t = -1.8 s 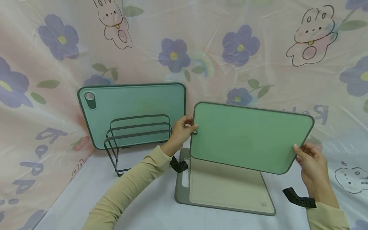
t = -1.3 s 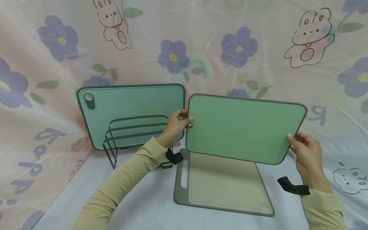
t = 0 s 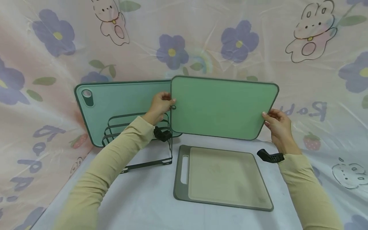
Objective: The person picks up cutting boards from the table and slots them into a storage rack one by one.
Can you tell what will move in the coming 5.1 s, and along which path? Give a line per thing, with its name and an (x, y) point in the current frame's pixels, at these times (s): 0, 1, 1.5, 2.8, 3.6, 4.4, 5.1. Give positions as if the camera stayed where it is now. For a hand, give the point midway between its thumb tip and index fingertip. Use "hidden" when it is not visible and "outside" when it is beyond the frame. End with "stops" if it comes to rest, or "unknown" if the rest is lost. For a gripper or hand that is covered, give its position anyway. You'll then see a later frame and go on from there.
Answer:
light green cutting board: (222, 107) (195, 104) (184, 103) (146, 108) (134, 116) (134, 124) (134, 125)
left hand: (175, 97) (150, 96) (140, 97) (101, 105) (87, 115) (88, 123) (87, 123)
right hand: (268, 111) (240, 106) (229, 103) (195, 105) (182, 111) (179, 118) (179, 119)

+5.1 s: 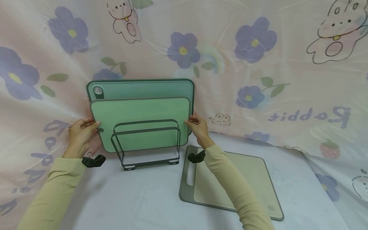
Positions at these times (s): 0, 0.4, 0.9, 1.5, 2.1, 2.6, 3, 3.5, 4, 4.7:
left hand: (97, 120) (96, 118) (100, 111) (130, 108) (160, 114) (180, 117) (197, 123) (205, 138) (202, 151) (197, 160)
right hand: (188, 119) (190, 118) (195, 115) (212, 117) (237, 119) (254, 123) (268, 131) (278, 146) (280, 159) (276, 173)

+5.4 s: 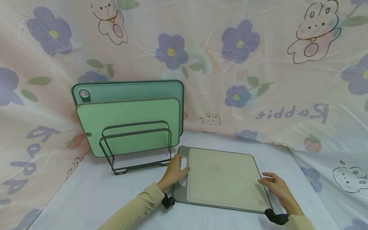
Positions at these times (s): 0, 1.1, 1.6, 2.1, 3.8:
beige cutting board with gray handle: (220, 178) (219, 179) (219, 179) (220, 182) (228, 182)

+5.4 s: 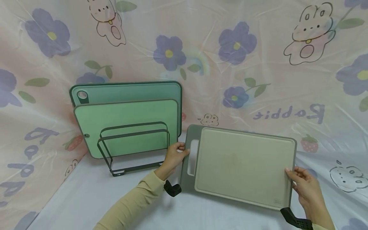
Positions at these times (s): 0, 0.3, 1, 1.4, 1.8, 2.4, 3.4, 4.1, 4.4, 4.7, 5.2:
beige cutting board with gray handle: (237, 167) (239, 164) (243, 152) (245, 146) (246, 139) (243, 131) (225, 121) (207, 117) (200, 118) (192, 118) (179, 119)
left hand: (190, 149) (190, 145) (191, 135) (191, 131) (190, 125) (185, 116) (172, 111) (158, 112) (151, 113) (143, 114) (130, 115)

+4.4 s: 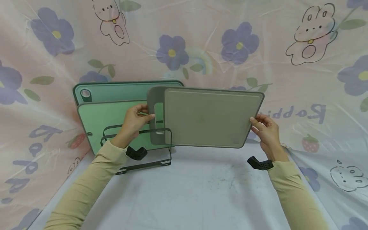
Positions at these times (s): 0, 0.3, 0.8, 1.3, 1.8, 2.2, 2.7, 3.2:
beige cutting board with gray handle: (202, 117) (195, 117) (182, 118) (167, 120) (152, 122) (140, 125) (131, 131) (129, 135)
left hand: (154, 112) (146, 113) (133, 114) (118, 117) (99, 121) (87, 124) (77, 132) (75, 137)
right hand: (255, 118) (246, 117) (234, 117) (221, 117) (206, 117) (196, 119) (187, 123) (184, 126)

